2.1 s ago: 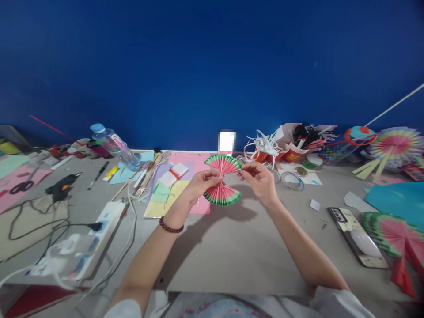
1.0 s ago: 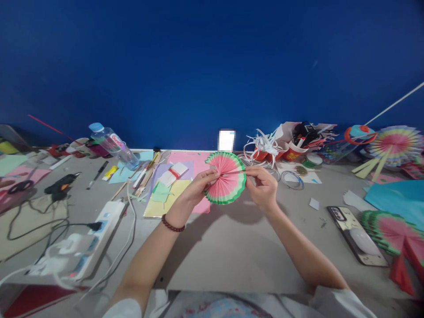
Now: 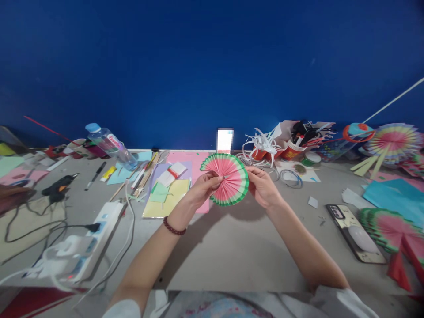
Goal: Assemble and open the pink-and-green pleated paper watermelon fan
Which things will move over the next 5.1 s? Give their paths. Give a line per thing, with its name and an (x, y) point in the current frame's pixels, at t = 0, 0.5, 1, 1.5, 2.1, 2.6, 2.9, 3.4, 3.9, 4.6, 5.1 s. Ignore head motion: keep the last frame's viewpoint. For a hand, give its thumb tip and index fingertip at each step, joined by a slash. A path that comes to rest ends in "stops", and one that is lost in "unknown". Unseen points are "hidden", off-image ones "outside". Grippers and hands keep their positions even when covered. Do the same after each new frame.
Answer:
left hand: (224, 177)/(216, 183) (227, 179)/(221, 185) (230, 181)/(226, 182) (230, 182)/(230, 184) (227, 177)/(224, 185) (229, 179)/(224, 190) (227, 177)/(230, 182) (222, 174)/(220, 180) (227, 180)/(223, 183) stops
right hand: (243, 172)/(243, 172) (247, 168)/(247, 170) (245, 171)/(247, 169) (245, 172)/(249, 168) (236, 182)/(237, 173) (235, 186)/(234, 177) (237, 184)/(234, 177) (243, 179)/(237, 181) (244, 173)/(244, 174) (244, 172)/(244, 166) (244, 173)/(245, 170)

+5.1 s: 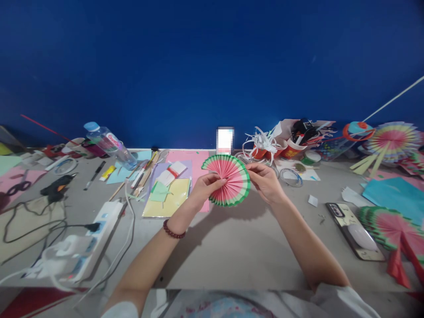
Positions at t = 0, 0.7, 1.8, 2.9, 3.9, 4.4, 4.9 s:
pink-and-green pleated paper watermelon fan: (227, 180) (223, 177) (227, 176) (226, 178) (229, 182) (233, 189) (234, 190)
left hand: (227, 180)/(222, 184) (220, 175)/(220, 177) (223, 177)/(223, 178) (225, 177)/(223, 180) (223, 178)/(230, 186) (230, 185)/(234, 191) (231, 184)/(234, 189)
right hand: (245, 171)/(246, 169) (242, 171)/(243, 170) (248, 170)/(248, 169) (247, 181)/(236, 174) (237, 185)/(231, 179) (231, 181)/(230, 181) (233, 180)/(234, 184)

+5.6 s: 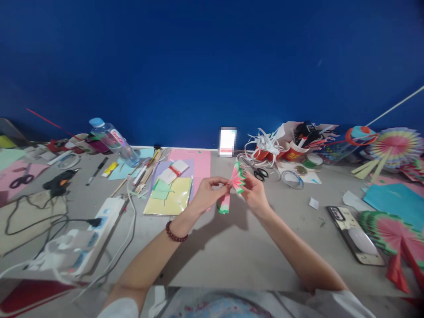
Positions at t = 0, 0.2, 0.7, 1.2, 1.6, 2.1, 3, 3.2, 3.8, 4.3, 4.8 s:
pink-and-green pleated paper watermelon fan: (231, 185) (231, 187) (230, 191) (232, 187) (232, 188) (233, 188) (221, 173) (221, 173) (226, 177) (225, 175) (228, 177)
left hand: (232, 187)/(232, 187) (230, 190)/(230, 190) (231, 193)/(228, 194) (231, 187)/(232, 189) (228, 190)/(231, 192) (232, 186)/(232, 192) (216, 171)/(216, 176) (216, 172)/(216, 176) (221, 175)/(221, 179) (221, 174)/(218, 177) (225, 178)/(220, 181)
right hand: (232, 184)/(236, 185) (231, 184)/(235, 186) (228, 186)/(234, 189) (231, 185)/(235, 182) (230, 185)/(235, 185) (233, 181)/(235, 184) (244, 183)/(235, 177) (242, 184)/(233, 179) (248, 178)/(246, 176) (245, 175)/(244, 173) (249, 173)/(250, 172)

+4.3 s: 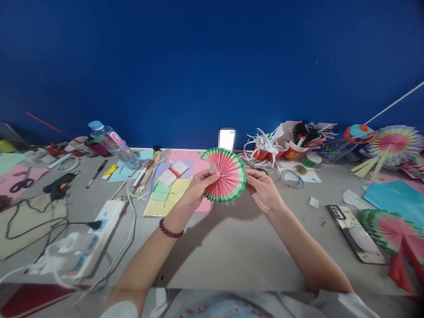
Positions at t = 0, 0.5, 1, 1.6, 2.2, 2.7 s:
left hand: (220, 175)/(218, 177) (224, 179)/(219, 182) (227, 180)/(222, 182) (225, 177)/(222, 180) (222, 176)/(221, 179) (221, 175)/(221, 177)

